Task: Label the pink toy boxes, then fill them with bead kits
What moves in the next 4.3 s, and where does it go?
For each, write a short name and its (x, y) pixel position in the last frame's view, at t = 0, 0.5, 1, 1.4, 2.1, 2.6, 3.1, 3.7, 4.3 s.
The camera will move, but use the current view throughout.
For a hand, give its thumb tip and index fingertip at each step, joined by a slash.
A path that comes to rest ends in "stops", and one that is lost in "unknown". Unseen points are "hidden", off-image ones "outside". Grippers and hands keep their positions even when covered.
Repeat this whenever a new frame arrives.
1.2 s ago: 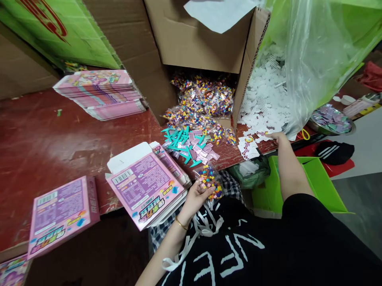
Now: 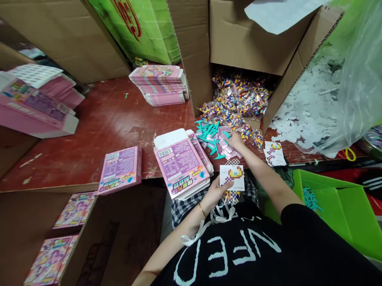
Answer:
pink toy box: (180, 165) (180, 165) (180, 165) (179, 165) (179, 167) (193, 188) (202, 204) (197, 202) (193, 215)
bag of colorful beads: (232, 197) (230, 193) (227, 198) (185, 133) (181, 138) (176, 148) hidden hidden hidden
white pattern card: (232, 177) (229, 173) (222, 174) (181, 114) (175, 121) (177, 119) (199, 168) hidden hidden
teal plastic tool: hidden (240, 125) (232, 168) (187, 115) (183, 121) (190, 121) (209, 159) hidden hidden
left hand: (234, 181)/(233, 175) (231, 179)/(230, 172) (229, 184)/(223, 169) (189, 172)/(154, 159) (188, 174)/(154, 163) (192, 188)/(180, 178) (202, 199)/(191, 189) (181, 192)/(178, 183) (190, 192)/(174, 188)
right hand: (225, 138)/(228, 134) (245, 121)/(246, 119) (226, 178)/(224, 154) (181, 116)/(189, 106) (178, 122)/(180, 109) (185, 119)/(185, 105) (207, 168)/(199, 148) (212, 179)/(210, 159) (208, 185)/(209, 171)

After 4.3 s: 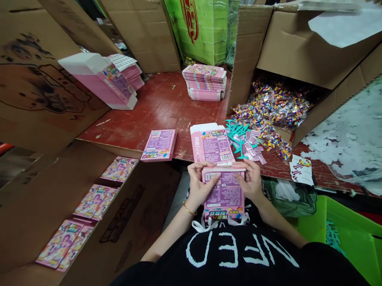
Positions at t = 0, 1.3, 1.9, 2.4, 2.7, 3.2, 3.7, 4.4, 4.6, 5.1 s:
pink toy box: (224, 193) (146, 143) stops
pink toy box: (213, 146) (213, 146) (214, 150) (228, 177) (229, 186) (229, 191) (230, 190) (254, 199) (240, 183) (229, 181)
small pink packet: hidden hidden hidden hidden hidden hidden hidden hidden (253, 135) (240, 149)
left hand: (219, 176)/(206, 169) (142, 130)/(135, 134) (210, 160)/(199, 149) (225, 181)/(227, 181) (226, 173)/(219, 158) (227, 166)/(219, 159) (233, 172)/(225, 168) (242, 205)/(242, 179) (237, 192)/(227, 170) (231, 174)/(222, 162)
right hand: (235, 175)/(238, 163) (210, 136)/(212, 130) (206, 140)/(210, 132) (235, 155)/(247, 140) (244, 160)/(244, 159) (240, 168)/(242, 158) (240, 178)/(241, 172) (251, 170)/(245, 169) (250, 130)/(252, 134) (243, 144)/(242, 140)

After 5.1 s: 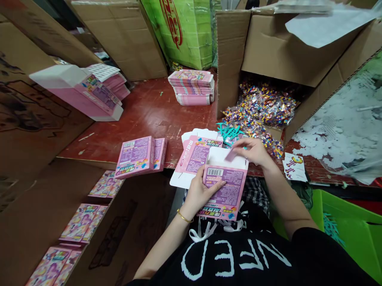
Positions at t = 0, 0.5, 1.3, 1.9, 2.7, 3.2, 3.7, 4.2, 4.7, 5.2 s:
pink toy box: (223, 189) (199, 171) stops
bag of colorful beads: hidden hidden (247, 141) (254, 195) (249, 191) (245, 185) (245, 185) (257, 197) (252, 209) (249, 199)
white pattern card: hidden hidden hidden (298, 161) (345, 147) (327, 141) (312, 136) (256, 175) (253, 186) (247, 177)
teal plastic tool: hidden hidden hidden hidden hidden hidden hidden hidden (250, 147) (258, 131)
left hand: (224, 183)/(214, 170) (197, 158)/(178, 145) (247, 174)/(237, 155) (260, 193)/(255, 193) (254, 187)/(251, 187) (251, 180)/(247, 182) (249, 180)/(245, 177) (250, 175)/(257, 175) (258, 196)/(254, 186) (251, 185)/(247, 177)
right hand: (234, 150)/(233, 145) (251, 131)/(262, 122) (253, 143)/(261, 141) (298, 165)/(307, 168) (342, 148)/(336, 148) unknown

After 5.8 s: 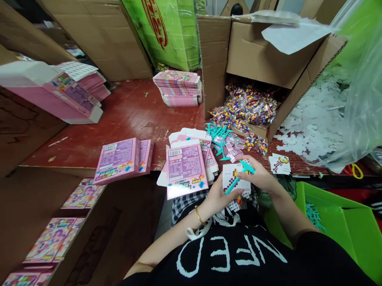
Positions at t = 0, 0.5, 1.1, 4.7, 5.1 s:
pink toy box: (186, 168) (188, 170) (198, 202) (113, 154) (113, 154)
pink toy box: hidden hidden (185, 151) (196, 155) (190, 166)
bag of colorful beads: (238, 202) (196, 141) hidden hidden hidden
white pattern card: (236, 178) (192, 127) hidden hidden hidden
teal plastic tool: (240, 176) (195, 125) hidden hidden hidden
left hand: (243, 191)/(237, 171) (191, 170)/(168, 153) (194, 180)/(176, 163) (186, 163)/(181, 149) (189, 173)/(178, 153)
right hand: (236, 175)/(237, 162) (190, 121)/(200, 117) (191, 176)/(192, 177) (193, 135)/(195, 133) (180, 142)/(188, 143)

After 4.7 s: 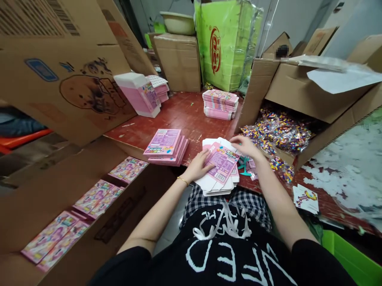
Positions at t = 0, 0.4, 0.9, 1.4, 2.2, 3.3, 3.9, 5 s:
pink toy box: (221, 162) (220, 169) (230, 191) (222, 199) (224, 202) (245, 207) (236, 193) (216, 165)
left hand: (213, 166)/(212, 153) (218, 174)/(213, 155) (227, 187)/(221, 169) (217, 178)/(208, 176) (225, 185)/(219, 180) (231, 213)/(232, 194) (236, 197)/(230, 175) (248, 188)/(246, 172)
right hand: (225, 144)/(226, 143) (220, 146)/(224, 149) (245, 168)/(254, 156) (233, 177)/(238, 169) (232, 187)/(235, 186) (249, 175)/(247, 180) (256, 172)/(251, 168) (279, 150)/(280, 155)

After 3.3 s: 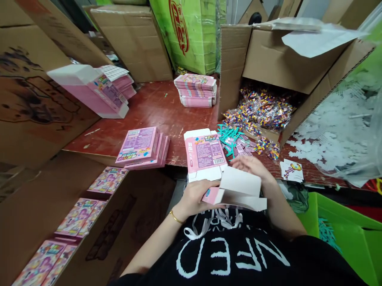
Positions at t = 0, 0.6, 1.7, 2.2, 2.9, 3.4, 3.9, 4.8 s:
pink toy box: (236, 193) (226, 181) (201, 157) stops
bag of colorful beads: hidden hidden (254, 126) (248, 184) (245, 184) stops
left hand: (222, 203)/(220, 184) (226, 185)/(216, 165) (235, 175)/(233, 159) (248, 184)/(246, 180) stops
right hand: (236, 161)/(235, 166) (241, 157)/(237, 154) (263, 130)/(264, 134) (317, 160)/(314, 161) (317, 190)/(327, 180) (313, 188)/(318, 179) (318, 174)/(317, 180) (291, 163)/(293, 153)

